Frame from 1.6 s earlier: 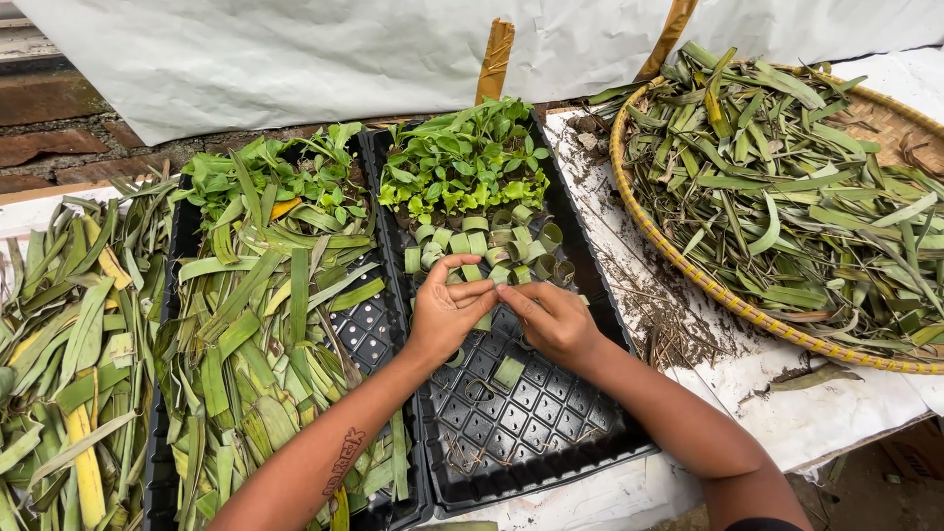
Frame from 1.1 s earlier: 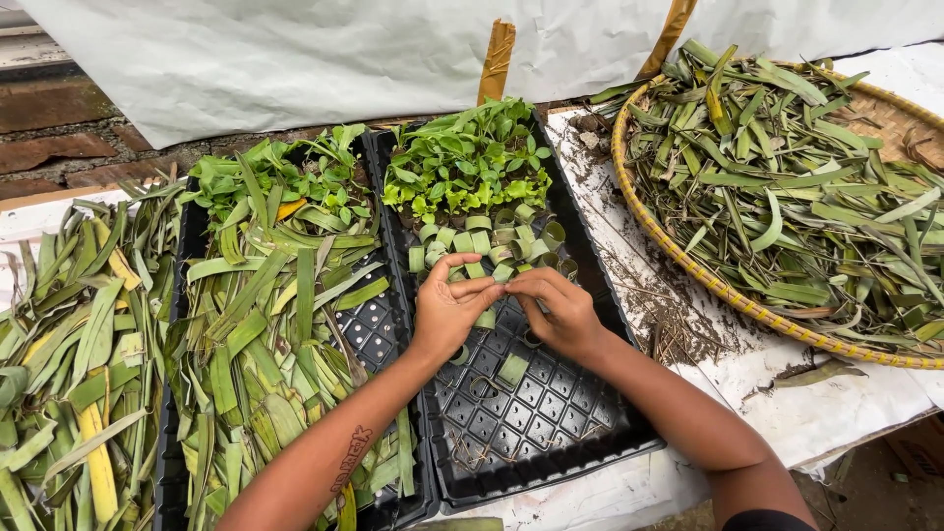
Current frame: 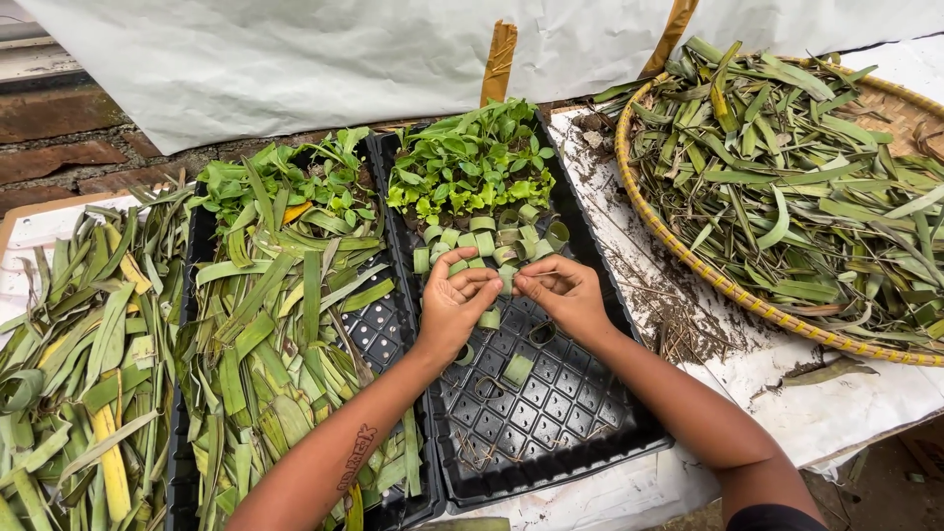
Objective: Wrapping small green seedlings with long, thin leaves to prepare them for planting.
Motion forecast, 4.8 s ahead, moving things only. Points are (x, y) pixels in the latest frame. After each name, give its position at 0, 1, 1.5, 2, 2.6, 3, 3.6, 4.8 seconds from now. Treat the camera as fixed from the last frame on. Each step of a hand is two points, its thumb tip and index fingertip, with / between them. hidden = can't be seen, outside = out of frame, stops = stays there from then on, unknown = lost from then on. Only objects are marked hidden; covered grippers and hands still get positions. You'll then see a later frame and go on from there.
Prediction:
left hand: (499, 284)/(477, 249) (502, 288)/(481, 254) (502, 289)/(486, 256) (500, 287)/(484, 252) (498, 287)/(494, 254) (501, 284)/(474, 247) (492, 285)/(477, 255) (500, 293)/(474, 277)
right hand: (519, 279)/(522, 270) (515, 277)/(518, 276) (516, 276)/(519, 275) (517, 276)/(520, 275) (523, 277)/(521, 281) (519, 279)/(521, 282) (516, 284)/(519, 288) (512, 290)/(512, 295)

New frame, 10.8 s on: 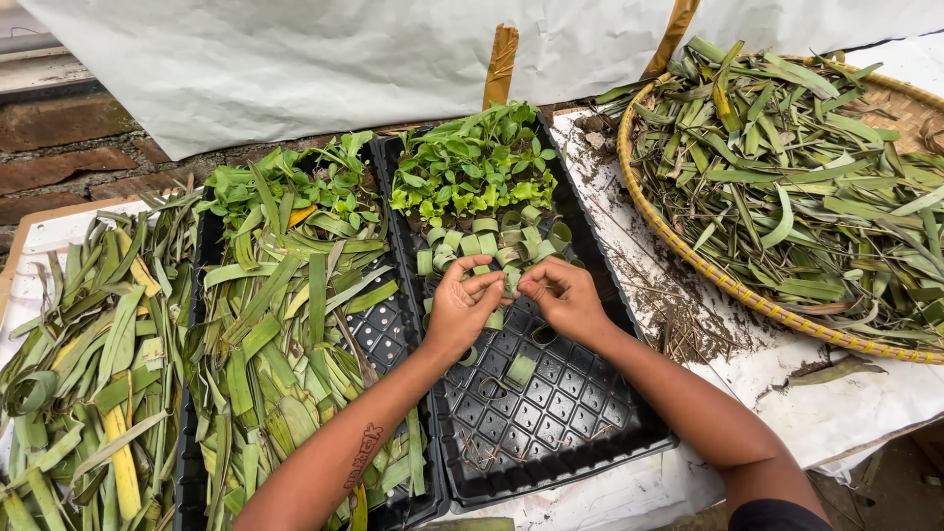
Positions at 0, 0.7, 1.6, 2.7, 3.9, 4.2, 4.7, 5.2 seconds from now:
right hand: (518, 282)/(517, 288) (552, 255)/(539, 275) (543, 263)/(532, 294) (513, 290)/(548, 313) (523, 278)/(523, 275) (522, 279)/(519, 275) (523, 286)/(520, 282) (519, 293)/(518, 293)

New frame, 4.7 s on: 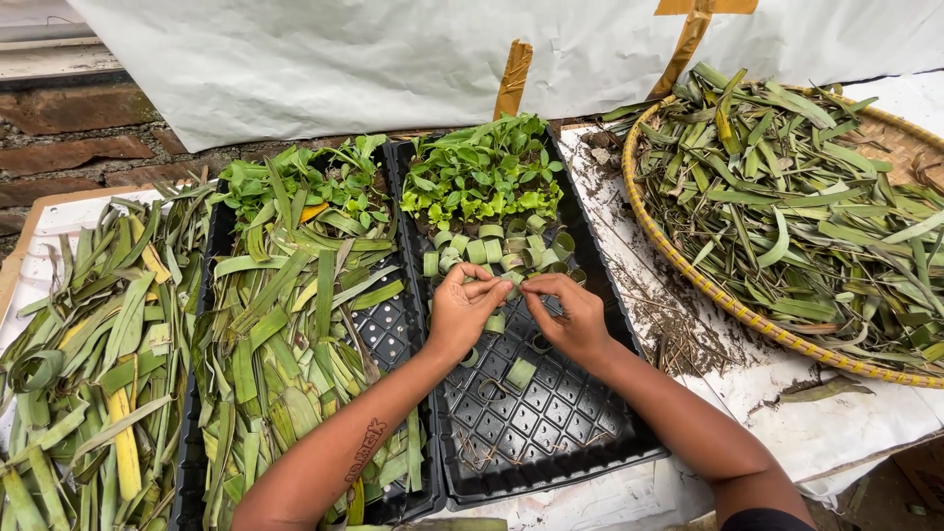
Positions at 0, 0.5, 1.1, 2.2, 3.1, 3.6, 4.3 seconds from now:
left hand: (510, 283)/(494, 279) (514, 287)/(498, 280) (508, 285)/(483, 260) (512, 292)/(499, 270) (506, 288)/(491, 261) (506, 285)/(490, 263) (508, 297)/(498, 268)

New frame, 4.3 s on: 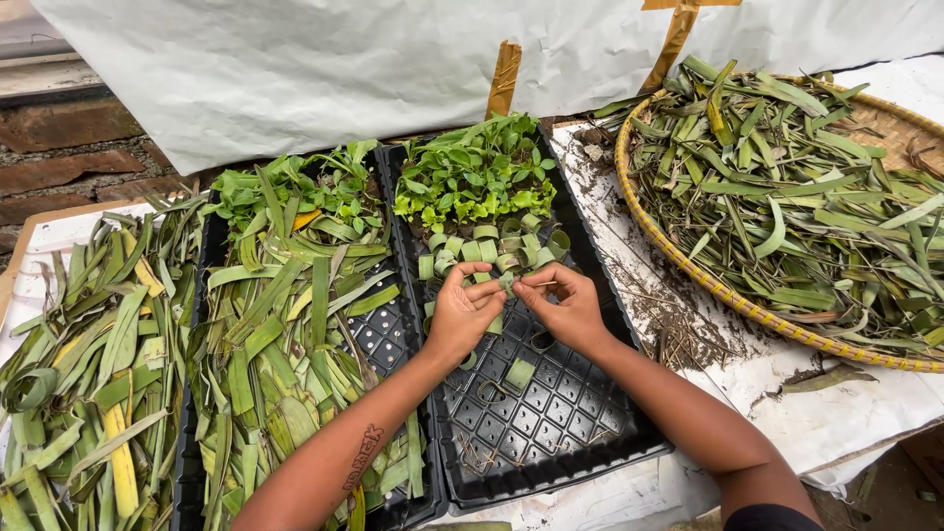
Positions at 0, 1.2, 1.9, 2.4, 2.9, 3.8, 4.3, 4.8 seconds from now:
pale green leaf strip: hidden hidden hidden hidden (323, 245) (439, 265) (512, 278) (511, 268)
left hand: (505, 298)/(493, 269) (506, 294)/(482, 277) (505, 289)/(485, 269) (396, 267)/(384, 261) (316, 270)/(314, 250) (369, 270)/(386, 260) (489, 290)/(511, 294) (508, 272)/(506, 261)
right hand: (514, 286)/(521, 278) (525, 283)/(527, 274) (515, 292)/(513, 283) (519, 270)/(512, 280) (519, 270)/(514, 286) (528, 274)/(524, 311) (509, 321)/(552, 305) (518, 290)/(556, 302)

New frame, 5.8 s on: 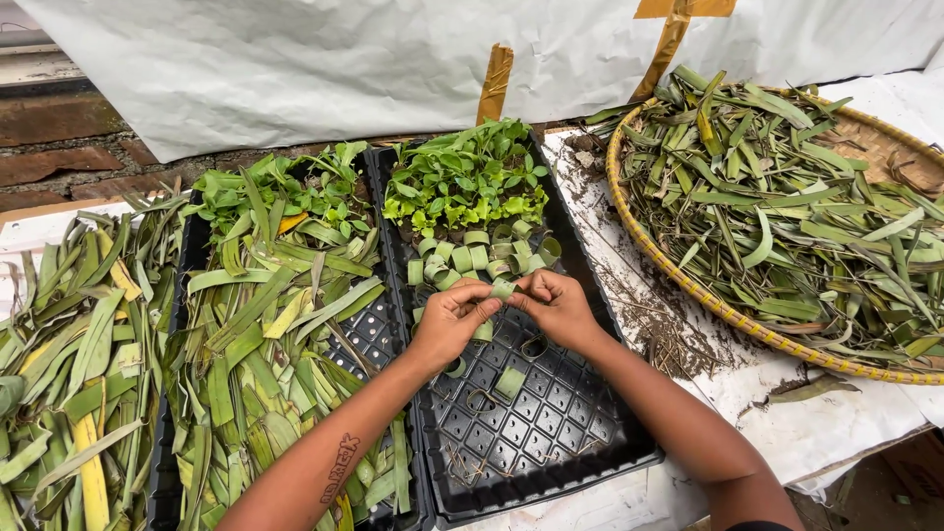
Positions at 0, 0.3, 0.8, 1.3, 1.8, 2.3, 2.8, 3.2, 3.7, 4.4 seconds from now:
pale green leaf strip: (501, 289) (503, 288) (500, 289) (499, 290) (383, 252) (367, 293) (338, 290) hidden hidden hidden
short green leaf strip: hidden hidden hidden hidden hidden (345, 267) (345, 267) (345, 267) (353, 267) (518, 292)
left hand: (500, 301)/(499, 289) (497, 300)/(483, 269) (503, 302)/(495, 280) (503, 303)/(493, 283) (378, 281)/(375, 259) (357, 327)/(353, 288) (308, 307)/(306, 239) (358, 327)/(342, 288) (357, 297)/(342, 262) (491, 315)/(489, 278)
right hand: (510, 294)/(550, 304) (507, 300)/(550, 299) (507, 298)/(548, 303) (509, 291)/(547, 304) (514, 279)/(549, 297) (512, 279)/(548, 299) (509, 280)/(544, 302) (509, 283)/(544, 303) (511, 284)/(545, 306) (524, 281)/(561, 298)

